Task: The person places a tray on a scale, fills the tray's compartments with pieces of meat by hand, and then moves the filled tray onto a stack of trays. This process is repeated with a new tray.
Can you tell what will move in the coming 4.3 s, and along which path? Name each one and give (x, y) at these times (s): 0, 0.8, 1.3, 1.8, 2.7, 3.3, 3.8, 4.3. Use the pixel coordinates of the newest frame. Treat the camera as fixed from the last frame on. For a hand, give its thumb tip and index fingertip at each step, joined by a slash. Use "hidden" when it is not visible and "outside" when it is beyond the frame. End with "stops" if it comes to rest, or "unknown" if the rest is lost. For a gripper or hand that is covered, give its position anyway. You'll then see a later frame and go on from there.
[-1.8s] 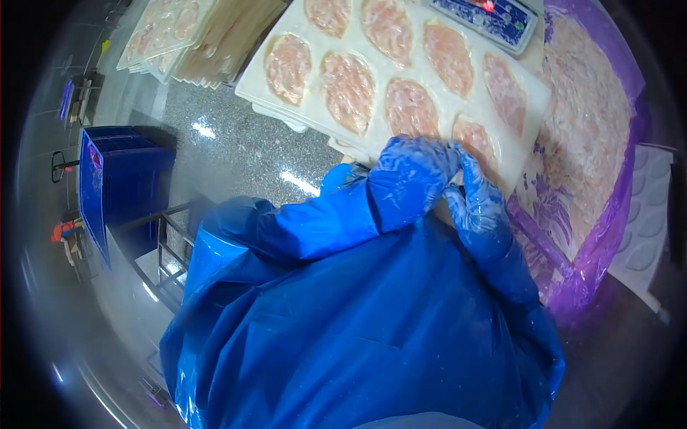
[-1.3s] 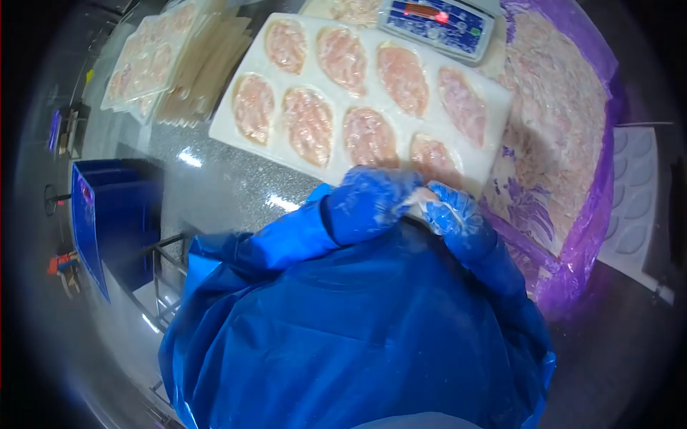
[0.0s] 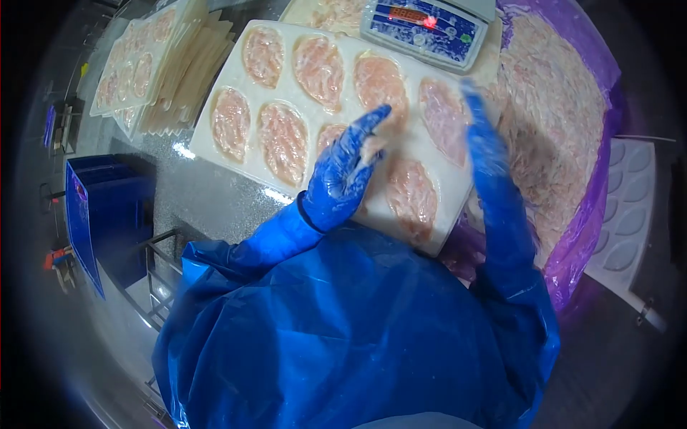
white eight-compartment tray filled with meat: (338, 120) (338, 120) (333, 115) (340, 119) outside outside outside (140, 32)
left hand: (382, 159)/(396, 135) (385, 62)/(375, 20) (211, 94)/(217, 80) (209, 96)/(214, 86) outside outside (170, 55)/(186, 32) (54, 139)/(66, 115)
right hand: (448, 128)/(455, 89) (501, 166)/(505, 152) (501, 108)/(502, 105) (522, 104)/(512, 101) (461, 35)/(447, 28) (572, 185)/(570, 172) (493, 67)/(467, 49) (159, 76)/(162, 72)

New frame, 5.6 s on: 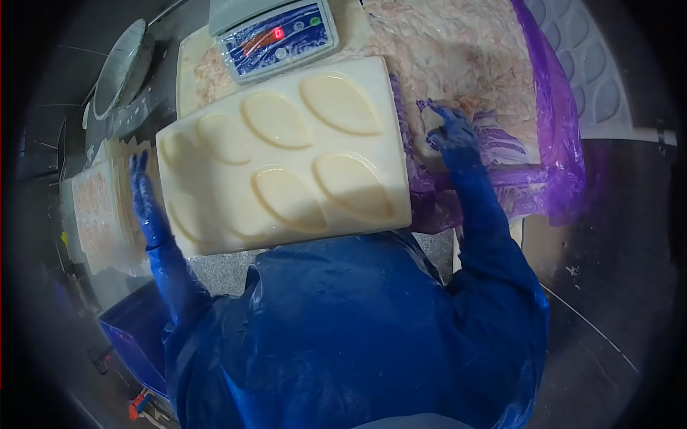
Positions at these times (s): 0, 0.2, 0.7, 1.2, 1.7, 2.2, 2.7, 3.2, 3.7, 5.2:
left hand: (139, 178)/(138, 159) (148, 196)/(151, 174) (147, 225)/(145, 206) (156, 246)/(152, 228) (139, 301)/(132, 285) (111, 251)/(99, 239) (91, 199)/(82, 193) (109, 205)/(93, 191) (114, 206)/(105, 197) (408, 124)/(419, 105)
right hand: (437, 132)/(438, 113) (432, 129)/(426, 112) (448, 155)/(445, 138) (422, 122)/(420, 110) (92, 236)/(86, 226) (119, 249)/(102, 242) (122, 253)/(109, 251) (135, 197)/(134, 188) (254, 132)/(241, 131) (422, 131)/(445, 104)

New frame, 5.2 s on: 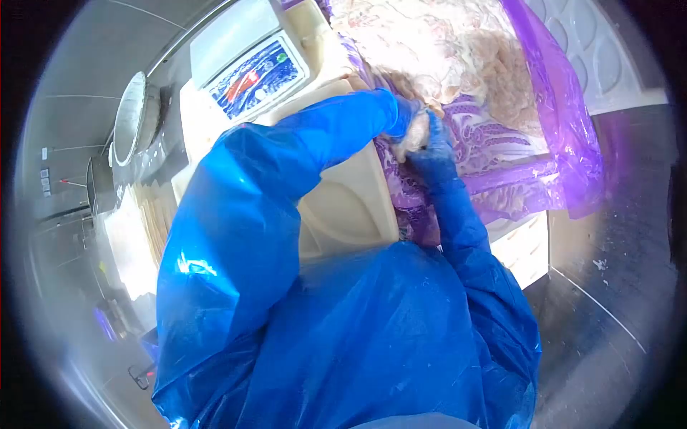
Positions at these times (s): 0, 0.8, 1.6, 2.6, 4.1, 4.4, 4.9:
handful of raw meat pieces: (414, 131) (247, 209) (273, 223) stops
pink raw meat piece: hidden hidden (202, 202) (192, 191) stops
pink raw meat piece: hidden hidden hidden hidden (192, 253) (210, 247) (206, 244)
left hand: (392, 138)/(405, 115) (228, 233)/(222, 217) (193, 225)/(190, 208) (183, 196)/(162, 182) (196, 278)/(192, 266) (198, 256)/(199, 244) (213, 276)/(206, 257)
right hand: (408, 142)/(427, 109) (265, 208)/(255, 195) (201, 211)/(196, 204) (214, 229)/(196, 209) (204, 229)/(189, 227) (220, 255)/(205, 254) (237, 275)/(219, 265)

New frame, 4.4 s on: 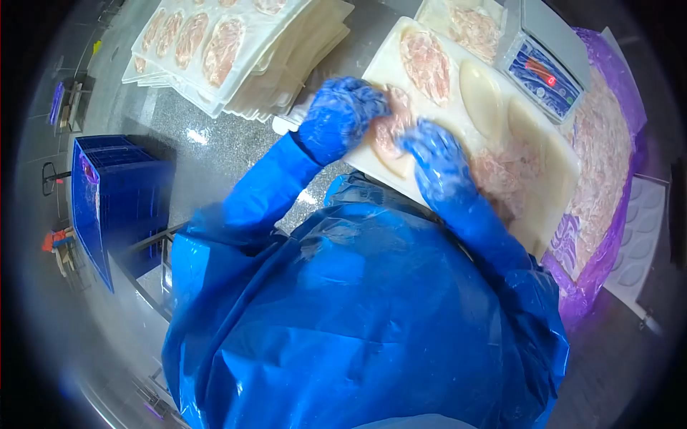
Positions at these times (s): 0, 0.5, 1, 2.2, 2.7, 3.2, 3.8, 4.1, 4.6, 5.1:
pink raw meat piece: (391, 125) (391, 117) (408, 125) stops
pink raw meat piece: hidden hidden hidden hidden (529, 172) (542, 171) (529, 151) (528, 142) (536, 141) hidden
left hand: (365, 117)/(387, 109) (371, 161)/(391, 133) (388, 169)/(402, 136) (470, 109)/(485, 96) (531, 164)/(538, 143) (542, 161)/(553, 155) (511, 153)/(525, 145) (512, 161)/(526, 152) (506, 198)/(522, 180) (487, 114)/(505, 97)
right hand: (423, 155)/(407, 134) (397, 187)/(386, 155) (528, 167)/(533, 148) (498, 160)/(499, 142) (538, 185)/(544, 177) (552, 166)/(554, 163) (544, 166)/(547, 156) (547, 175)/(551, 170) (546, 139)/(545, 121) (516, 116)/(511, 100)

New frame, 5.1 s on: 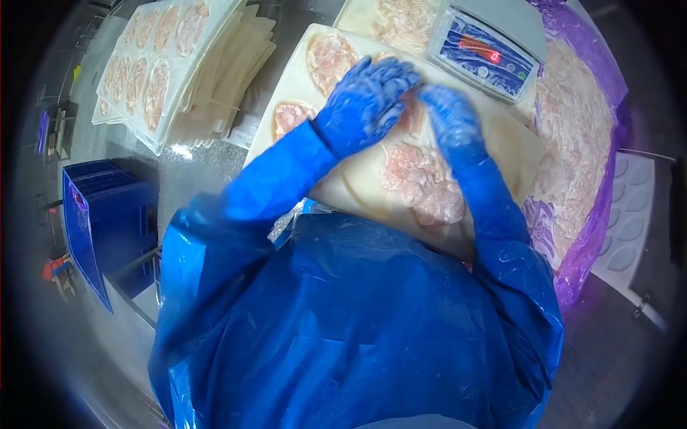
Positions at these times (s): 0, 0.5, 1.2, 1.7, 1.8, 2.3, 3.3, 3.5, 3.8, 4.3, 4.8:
handful of raw meat pieces: (423, 182) (423, 182) (423, 182) (423, 182) (423, 182) (423, 182) (423, 182) (423, 182) (434, 198) (430, 190) (426, 181)
pink raw meat piece: hidden hidden hidden hidden (413, 161) (479, 153) (506, 156) stops
pink raw meat piece: hidden hidden hidden hidden hidden hidden hidden hidden hidden (470, 220) (502, 232)
left hand: (395, 109)/(416, 85) (405, 95)/(427, 65) (442, 109)/(448, 66) (419, 170)/(426, 145) (407, 171)/(412, 152) (480, 159)/(496, 140) (491, 181)/(517, 160) (483, 153)/(509, 136) (428, 198)/(436, 181) (447, 211)/(460, 186) (481, 228)/(492, 216)
right hand: (440, 103)/(431, 87) (450, 137)/(445, 114) (502, 178)/(504, 156) (471, 190)/(484, 167) (434, 172)/(439, 156) (481, 171)/(487, 146) (501, 211)/(517, 182) (509, 208)/(525, 181) (473, 201)/(487, 178) (480, 212)/(486, 204) (490, 252)/(493, 239)

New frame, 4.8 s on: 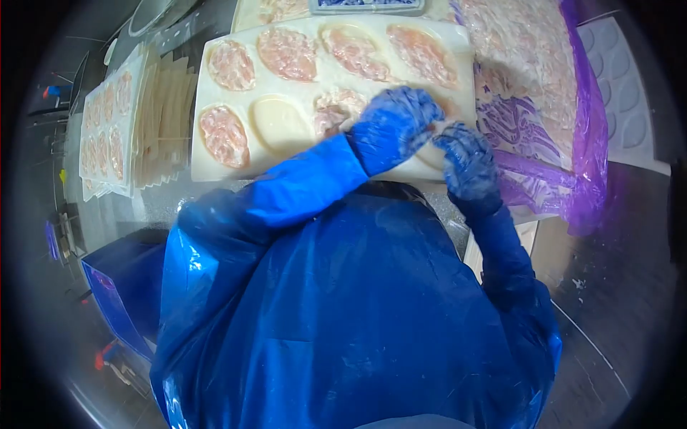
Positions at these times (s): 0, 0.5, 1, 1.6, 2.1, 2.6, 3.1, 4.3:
handful of raw meat pieces: (337, 113) hidden hidden (345, 100) (338, 122) (345, 124) stops
pink raw meat piece: (438, 120) (423, 120) (419, 120) (416, 129) stops
left hand: (426, 134)/(433, 116) (405, 82)/(404, 69) (363, 129)/(369, 103) (323, 111)/(328, 90) (302, 111)/(304, 86) (345, 121)/(348, 99) (330, 143)/(335, 97) (298, 119)/(296, 82)
right hand: (453, 159)/(446, 140) (439, 176)/(439, 160) (430, 170)/(433, 131) (358, 102)/(354, 86) (388, 104)/(384, 86) (359, 153)/(347, 127) (374, 169)/(360, 147) (463, 42)/(457, 26)

